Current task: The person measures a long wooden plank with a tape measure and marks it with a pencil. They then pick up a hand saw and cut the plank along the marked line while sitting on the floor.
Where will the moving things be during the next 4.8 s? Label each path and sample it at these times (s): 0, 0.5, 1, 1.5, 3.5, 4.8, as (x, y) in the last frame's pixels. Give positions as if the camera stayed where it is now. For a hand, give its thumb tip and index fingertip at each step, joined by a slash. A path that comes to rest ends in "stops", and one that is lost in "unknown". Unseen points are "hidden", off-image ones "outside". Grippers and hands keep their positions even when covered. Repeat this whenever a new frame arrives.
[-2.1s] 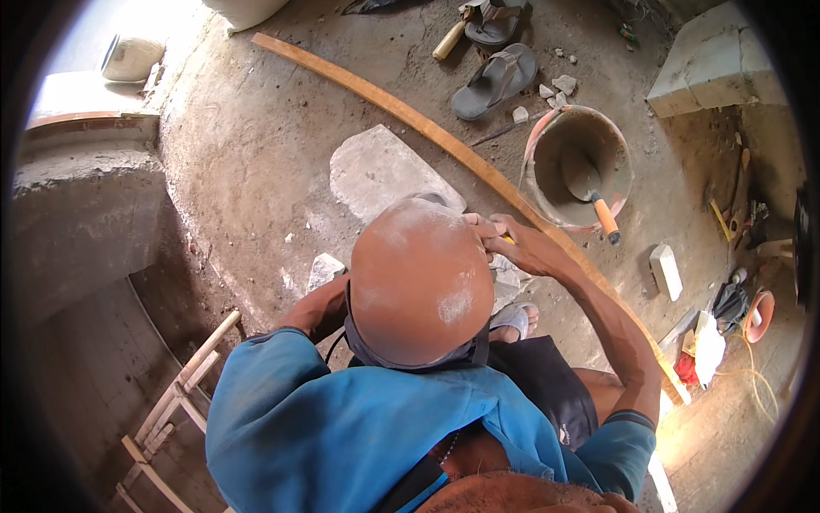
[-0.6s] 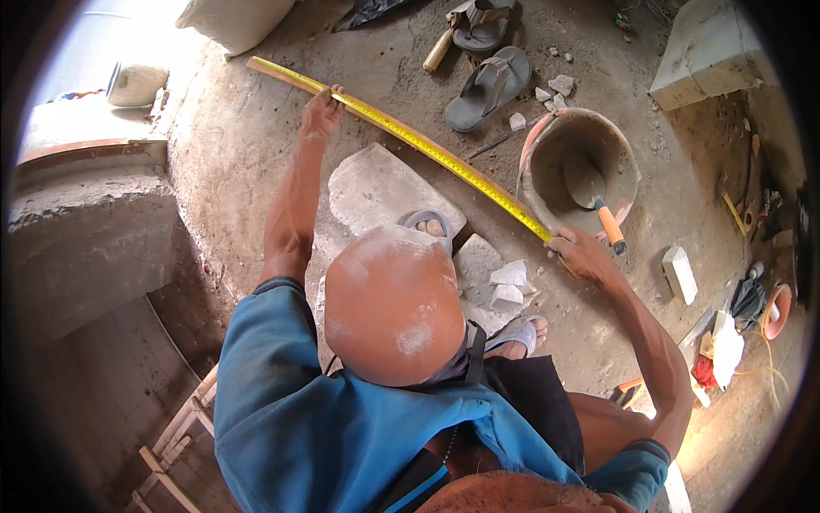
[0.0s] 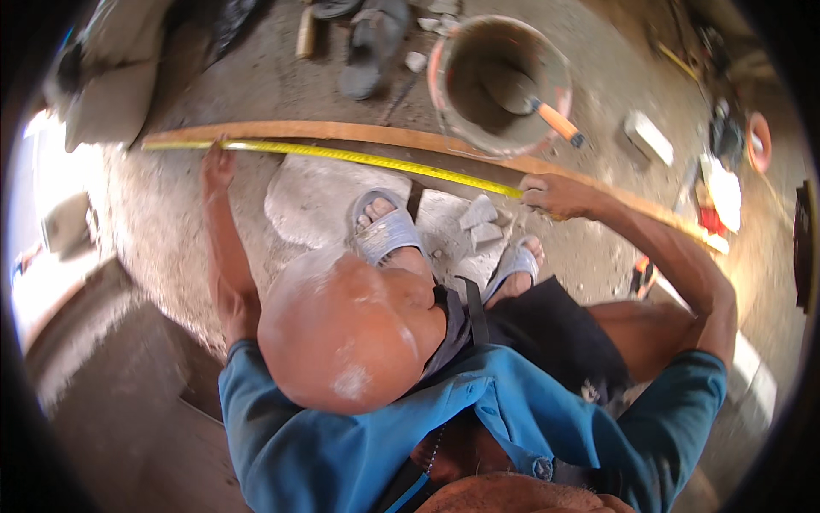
yellow tape measure: (533, 196) (637, 213) (608, 199) (596, 200) (616, 215) (623, 231)
black and white marker pen: hidden hidden hidden hidden (691, 102) (642, 243)
left hand: (215, 144)/(219, 136) (250, 157)/(258, 156) (591, 135)/(568, 128) (590, 200)/(594, 189) (594, 205)/(594, 193) (351, 202)/(341, 203)
right hand: (530, 210)/(527, 206) (623, 208)/(626, 199) (610, 203)/(612, 198) (604, 208)/(611, 193) (681, 100)/(669, 91) (624, 230)/(622, 229)

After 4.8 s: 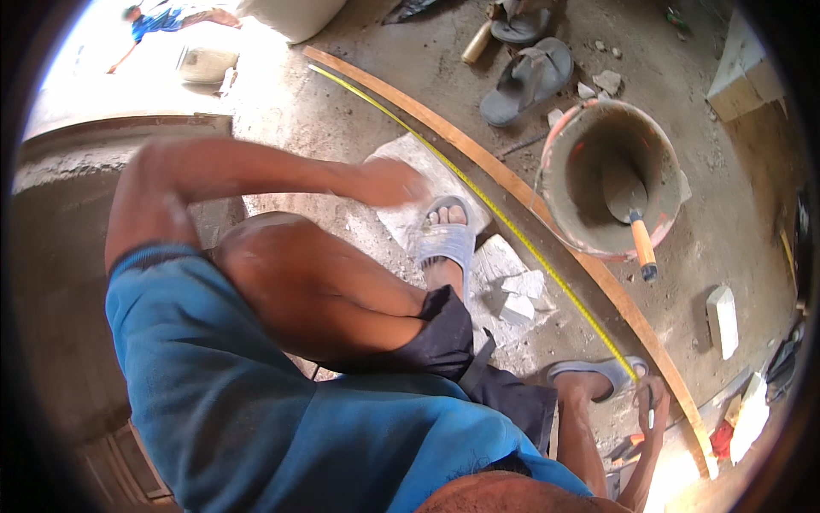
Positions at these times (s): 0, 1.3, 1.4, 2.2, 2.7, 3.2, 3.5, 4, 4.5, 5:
yellow tape measure: (643, 389) (658, 386) (659, 355) (662, 360) (662, 358) (662, 360) (657, 369) (648, 376) (653, 377) (641, 373)
black and white marker pen: (651, 410) (667, 411) (668, 378) (660, 376) (661, 376) (658, 375) (649, 377) (616, 336) (619, 322) (623, 327)
left hand: (423, 200)/(416, 197) (383, 94)/(390, 96) (336, 107)/(344, 107) (576, 170)/(576, 170) (637, 109)/(629, 118) (535, 206)/(541, 198) (541, 212)/(544, 200) (542, 212)/(542, 200) (543, 215)/(548, 201) (545, 225)/(552, 220)
right hand: (644, 387)/(643, 385) (657, 389)/(657, 388) (655, 356)/(658, 354) (656, 360)/(666, 354) (658, 357)/(666, 352) (655, 356)/(666, 351) (649, 359)/(672, 346) (616, 317)/(629, 300) (622, 299)/(630, 292) (622, 304)/(630, 294)

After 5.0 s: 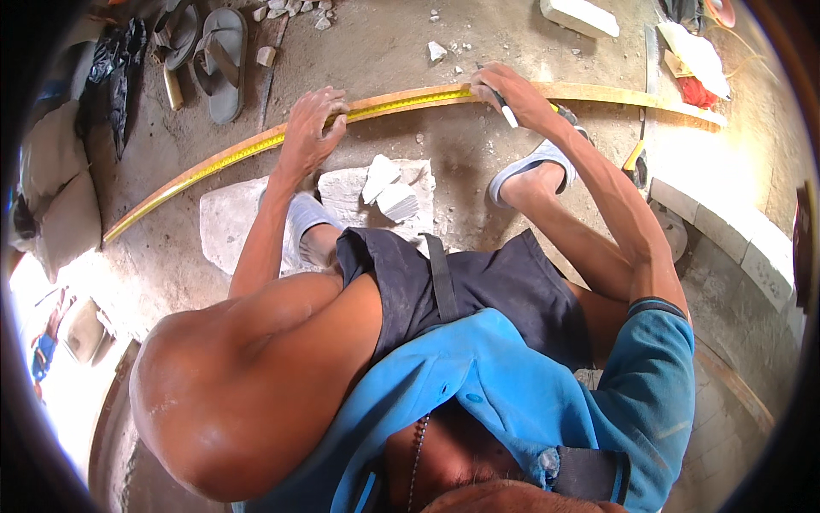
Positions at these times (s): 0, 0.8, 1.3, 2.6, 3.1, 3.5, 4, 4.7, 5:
yellow tape measure: (564, 117) (565, 121) (582, 142) (560, 119) stops
black and white marker pen: (502, 105) (500, 102) (550, 93) (515, 78) (499, 66) (502, 66) (482, 74) (485, 70) (487, 69)
left hand: (344, 120)/(343, 110) (442, 95)/(432, 87) (440, 91)/(424, 85) stops
right hand: (478, 91)/(476, 78) (474, 89)/(480, 85) (516, 76)/(509, 71) (483, 74)/(473, 74) (472, 76)/(473, 78) (472, 77)/(478, 82) (474, 72)/(479, 78) (475, 70)/(480, 75) (466, 76)/(472, 76)

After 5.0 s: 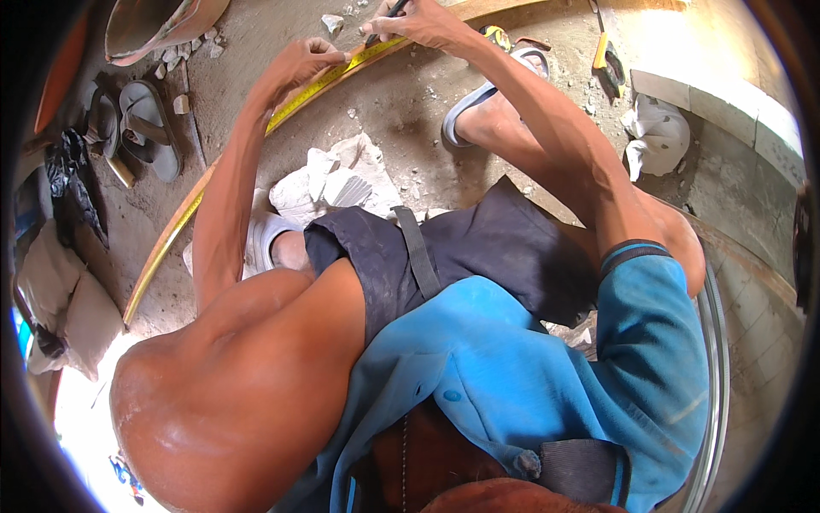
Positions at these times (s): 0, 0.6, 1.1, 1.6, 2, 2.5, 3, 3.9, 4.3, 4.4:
yellow tape measure: (496, 38) (492, 41) (515, 20) outside outside (533, 40) (413, 30) (550, 23) stops
black and white marker pen: (389, 17) (498, 63) (527, 30) outside (554, 1) (536, 10) outside outside (465, 8) (458, 10)
left hand: (348, 60)/(333, 65) (349, 58)/(331, 65) (349, 61)/(333, 65) (352, 60)/(351, 46) (347, 66)/(380, 44) (352, 65)/(383, 43) (361, 62)/(390, 42) (359, 77)/(388, 53) (369, 93)/(397, 71) (369, 99)/(396, 77)
right hand: (368, 34)/(379, 31) (472, 63)/(498, 30) (503, 35)/(504, 2) (491, 6)/outside (541, 9)/outside outside outside (443, 8)/(440, 11) (440, 31)/(435, 24) (435, 29)/(433, 24)

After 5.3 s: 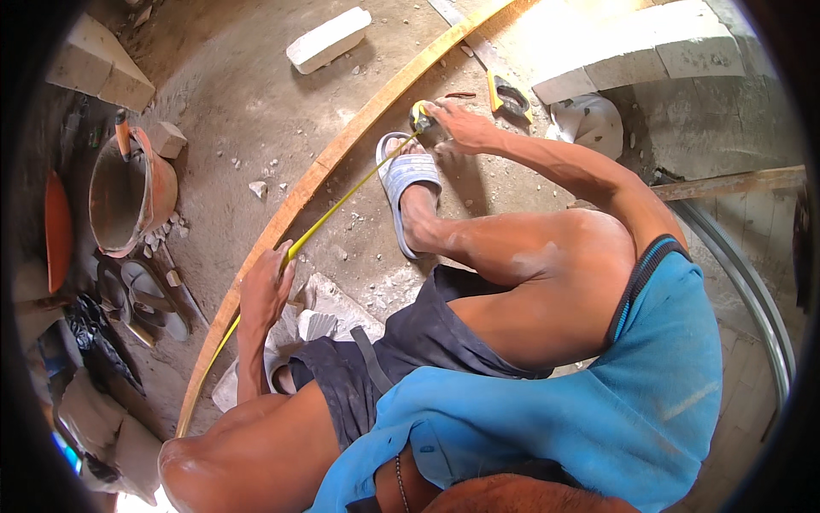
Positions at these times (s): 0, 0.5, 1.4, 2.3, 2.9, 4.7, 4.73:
long wooden plank: (316, 173) (316, 173) (316, 173) (316, 173) (316, 173) (69, 326) (55, 348)
yellow tape measure: (424, 119) (415, 147) (339, 215) (397, 160) (479, 146) stops
left hand: (292, 268)/(288, 245) (257, 301)/(250, 277) (245, 414)/(238, 392) (199, 319)/(197, 296) (229, 300)/(260, 298) (90, 438)/(83, 396) (83, 449)/(74, 407)
right hand: (439, 146)/(433, 107) (435, 150)/(410, 122) (378, 218)/(339, 192) (427, 167)/(400, 135) (428, 118)/(399, 85) (261, 55)/(212, 20) (235, 50)/(184, 16)

